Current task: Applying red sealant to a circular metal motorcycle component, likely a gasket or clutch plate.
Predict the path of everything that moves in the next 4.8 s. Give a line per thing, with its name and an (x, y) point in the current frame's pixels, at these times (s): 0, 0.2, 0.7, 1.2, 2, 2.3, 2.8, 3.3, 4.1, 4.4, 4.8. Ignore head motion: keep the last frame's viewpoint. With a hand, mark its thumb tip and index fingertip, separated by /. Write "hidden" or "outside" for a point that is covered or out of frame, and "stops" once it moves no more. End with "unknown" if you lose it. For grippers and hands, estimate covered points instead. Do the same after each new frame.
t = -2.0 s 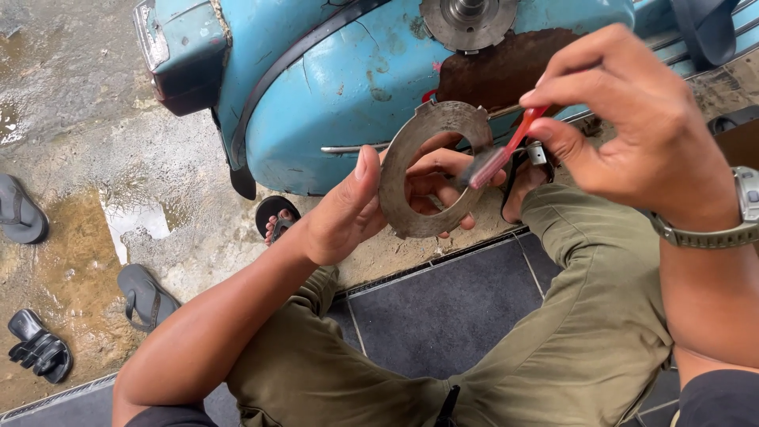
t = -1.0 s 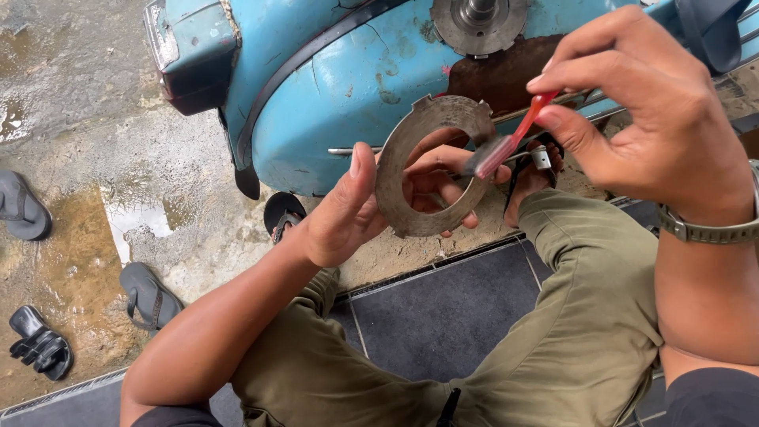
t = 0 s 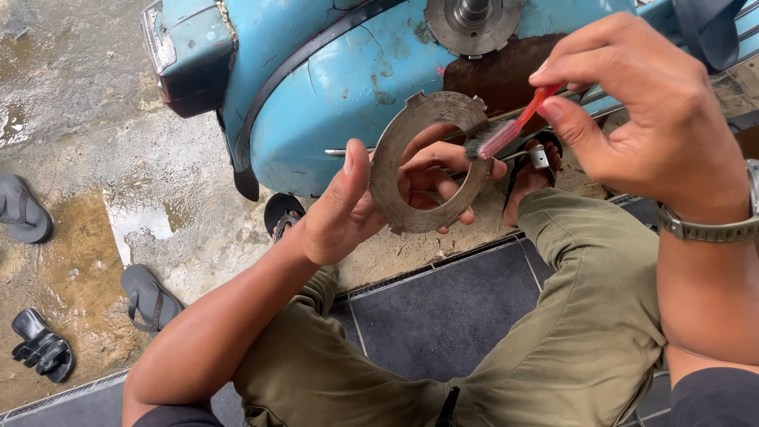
red toothbrush: (527, 114) (514, 131) (514, 132) (524, 117) (519, 132) (524, 122) (529, 114) (522, 127) (524, 122) (523, 123) (518, 133)
left hand: (348, 144)/(457, 128) (349, 145)/(453, 125) (346, 145)/(455, 124) (349, 149)/(448, 126) (347, 142)/(461, 139) (347, 141)/(460, 139) (349, 144)/(465, 142) (353, 146)/(463, 149) (358, 154)/(455, 131) stops
right hand: (540, 110)/(541, 87) (531, 122)/(528, 97) (530, 129)/(527, 102) (538, 114)/(538, 89) (539, 123)/(527, 103) (546, 111)/(529, 96) (550, 102)/(531, 88) (546, 106)/(528, 96) (543, 110)/(527, 95) (544, 108)/(527, 97) (541, 113)/(525, 101)

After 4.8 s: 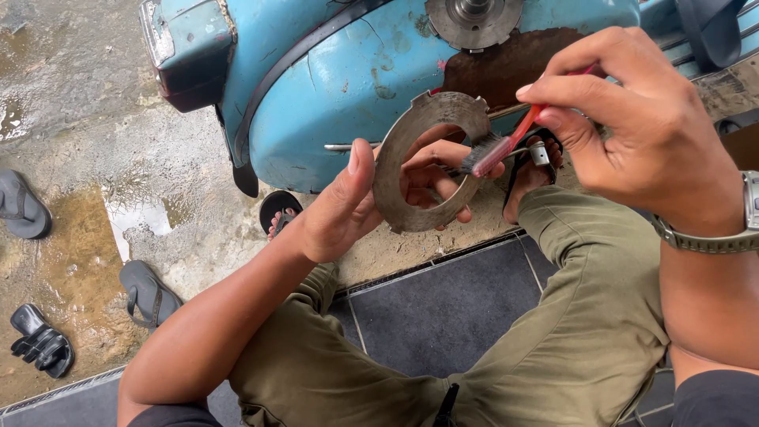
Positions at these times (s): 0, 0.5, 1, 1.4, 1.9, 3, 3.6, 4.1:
red toothbrush: (523, 128) (525, 124) (534, 111) (519, 128) (531, 114) (521, 128) (527, 118) (513, 125)
left hand: (357, 146)/(456, 129) (355, 146)/(455, 129) (357, 148)/(457, 128) (359, 148)/(456, 128) (355, 142)/(465, 138) (355, 147)/(458, 135) (356, 141)/(467, 143) (352, 147)/(446, 124)

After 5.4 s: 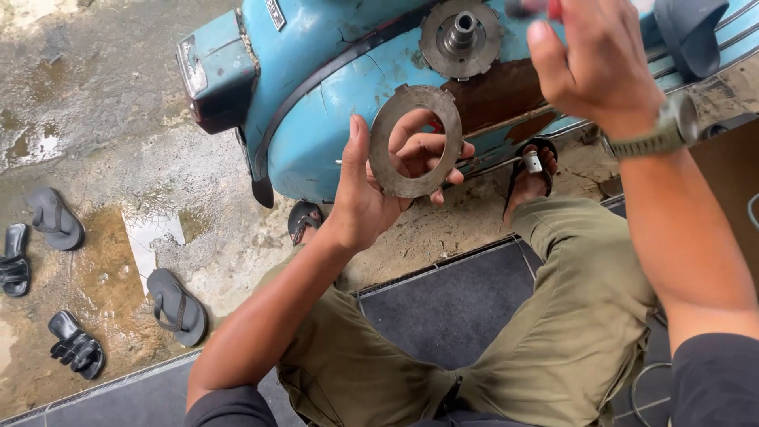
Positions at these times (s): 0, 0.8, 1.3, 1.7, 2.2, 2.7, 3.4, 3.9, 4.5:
metal clutch plate ring: (415, 141) (411, 146) (411, 143) (410, 142) (418, 159) (429, 177) (438, 185) stops
red toothbrush: (550, 7) (521, 76) (505, 113) (505, 102) (491, 121) (497, 124) (499, 139) (505, 127) (506, 129)
left hand: (351, 122)/(444, 111) (347, 128)/(436, 114) (343, 121)/(434, 109) (342, 119)/(433, 107) (355, 140)/(440, 122) (359, 150)/(452, 142) (364, 155)/(454, 149) (369, 154)/(459, 151) (372, 152)/(464, 152)

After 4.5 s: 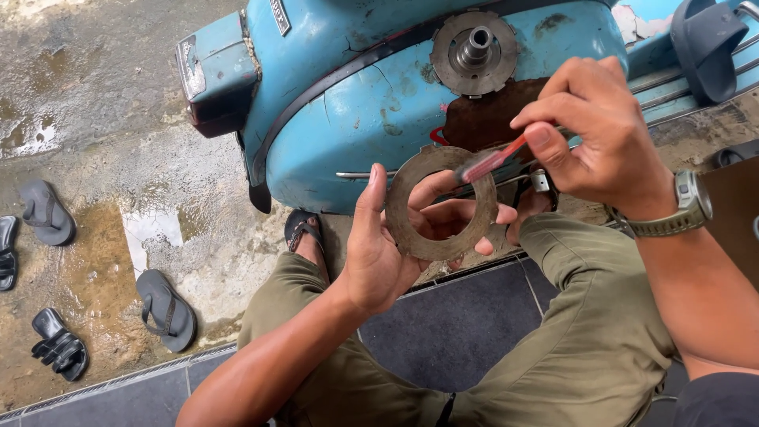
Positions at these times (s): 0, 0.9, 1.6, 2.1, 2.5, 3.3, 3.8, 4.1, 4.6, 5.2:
red toothbrush: (514, 147) (513, 148) (503, 163) (511, 157) (502, 165) (506, 155) (510, 153) (511, 153) (503, 165) (503, 163)
right hand: (521, 132)/(517, 133) (517, 135)/(515, 131) (511, 147)/(508, 141) (515, 142)/(513, 137) (509, 151)/(506, 144) (511, 141)/(509, 138) (511, 142)/(511, 138) (514, 142)/(512, 138) (510, 149)/(507, 143) (508, 148)/(506, 142)

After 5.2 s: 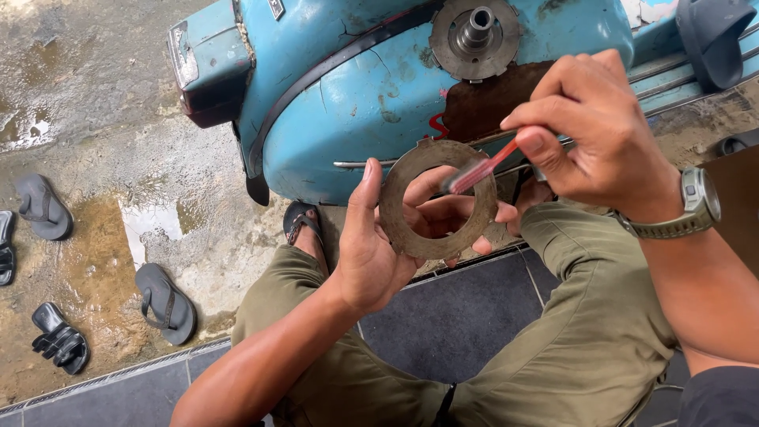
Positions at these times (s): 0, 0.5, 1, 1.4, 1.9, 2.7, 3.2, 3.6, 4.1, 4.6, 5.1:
red toothbrush: (505, 152) (505, 154) (507, 149) (507, 147) (506, 151) (508, 147) (514, 137) (506, 153) (515, 138) (507, 149) (505, 155)

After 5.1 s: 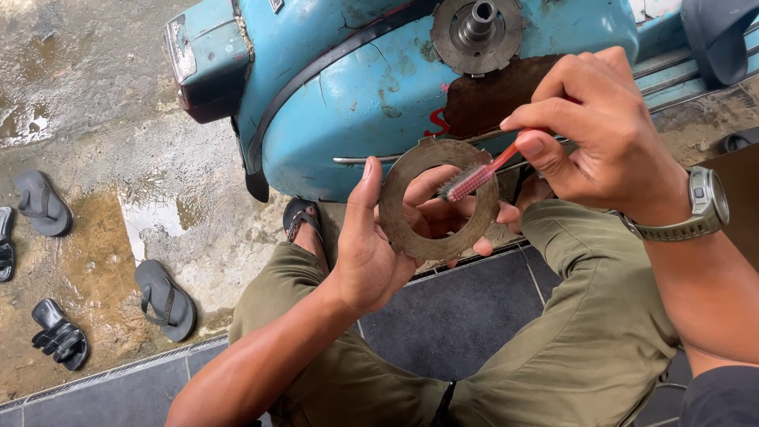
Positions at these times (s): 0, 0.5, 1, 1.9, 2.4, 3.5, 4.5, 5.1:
red toothbrush: (505, 155) (512, 142) (512, 142) (515, 140) (506, 151) (505, 154) (507, 148) (508, 147)
left hand: (367, 161)/(460, 163) (367, 162)/(469, 166) (369, 161)/(477, 164) (370, 162)/(477, 166) (369, 163)/(467, 163) (371, 163)/(474, 165) (371, 161)/(481, 165) (366, 161)/(464, 165)

